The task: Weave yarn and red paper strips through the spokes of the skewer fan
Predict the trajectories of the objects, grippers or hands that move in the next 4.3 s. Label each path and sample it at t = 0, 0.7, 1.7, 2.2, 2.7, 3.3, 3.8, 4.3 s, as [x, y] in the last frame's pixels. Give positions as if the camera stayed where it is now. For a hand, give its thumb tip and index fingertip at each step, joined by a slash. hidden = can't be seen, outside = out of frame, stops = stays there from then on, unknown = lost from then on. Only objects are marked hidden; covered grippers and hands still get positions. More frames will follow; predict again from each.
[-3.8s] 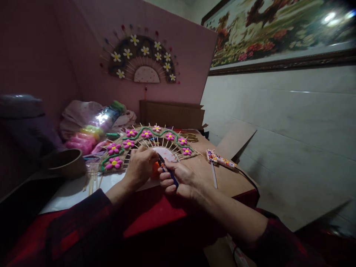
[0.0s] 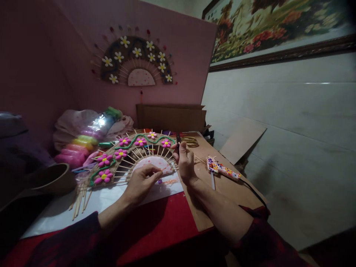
blue thread snips: hidden [153, 163] [152, 164] [152, 165] [153, 163] [154, 162] [152, 182] [152, 182]
beaded orange thread tassel: [167, 182] [147, 183] [148, 185] [148, 186] [148, 185] [144, 183] [142, 185] [152, 185]
left hand: [162, 172]/[162, 177] [145, 161]/[147, 167] [149, 166]/[151, 170] [149, 166]/[152, 170] [150, 165]/[151, 171] [148, 164]/[148, 170] [146, 166]/[147, 172] [150, 166]/[152, 170]

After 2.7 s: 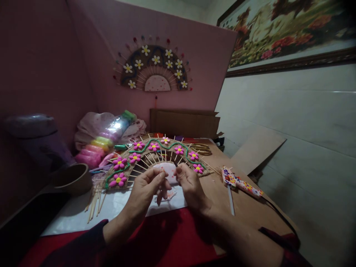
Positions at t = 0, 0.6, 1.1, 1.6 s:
blue thread snips: [170, 171] [170, 170] [170, 192] [170, 192]
right hand: [177, 168]/[175, 178] [172, 167]/[175, 176] [169, 175]/[163, 179] [165, 182]/[163, 178]

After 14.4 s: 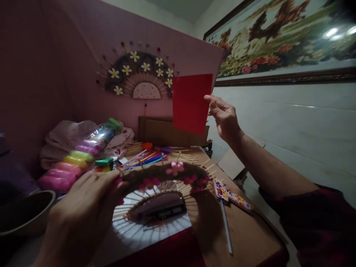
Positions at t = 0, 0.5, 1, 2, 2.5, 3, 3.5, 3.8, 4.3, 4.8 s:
skewer fan with pink flowers: [157, 191] [154, 175] [154, 181] [182, 183] stops
red paper sheet: [191, 103] [223, 126] [213, 163] [148, 216] [136, 201] [136, 201] [136, 205] [135, 214] [176, 162] [197, 153]
gold-handled scissors: hidden hidden hidden hidden [205, 162] [281, 173] [222, 206] [183, 176] [212, 159] [232, 168]
left hand: [123, 183]/[126, 172] [133, 151]/[133, 151] [141, 171]/[139, 161] [129, 200]/[126, 192] [116, 192]/[110, 186] [119, 194]/[115, 185] [111, 204]/[102, 192] [115, 203]/[116, 191] [125, 186]/[130, 175] [159, 202]/[166, 185]
right hand: [211, 101]/[204, 97] [260, 134]/[246, 113] [223, 188]/[227, 155] [202, 175]/[197, 170] [222, 163]/[213, 156] [269, 188]/[259, 169] [218, 202]/[204, 191] [166, 202]/[174, 180] [193, 170]/[200, 160] [210, 164]/[217, 164]

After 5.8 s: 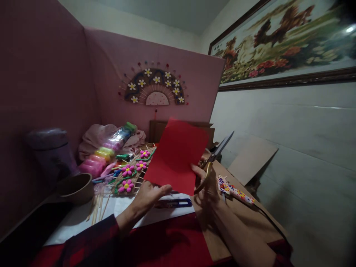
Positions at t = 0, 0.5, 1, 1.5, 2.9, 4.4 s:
red paper sheet: [177, 156] [171, 160] [165, 179] [160, 184] [165, 164] [126, 151]
gold-handled scissors: [211, 162] [203, 163] [194, 166] [188, 170] [209, 162] [190, 175]
left hand: [172, 183]/[171, 187] [159, 171]/[163, 169] [152, 169]/[157, 164] [155, 172]/[155, 171] [155, 176]/[154, 174] [145, 167]/[143, 165]
right hand: [193, 165]/[195, 155] [185, 170]/[191, 164] [182, 176]/[185, 166] [177, 179]/[180, 172] [196, 164]/[200, 162] [187, 174]/[176, 170]

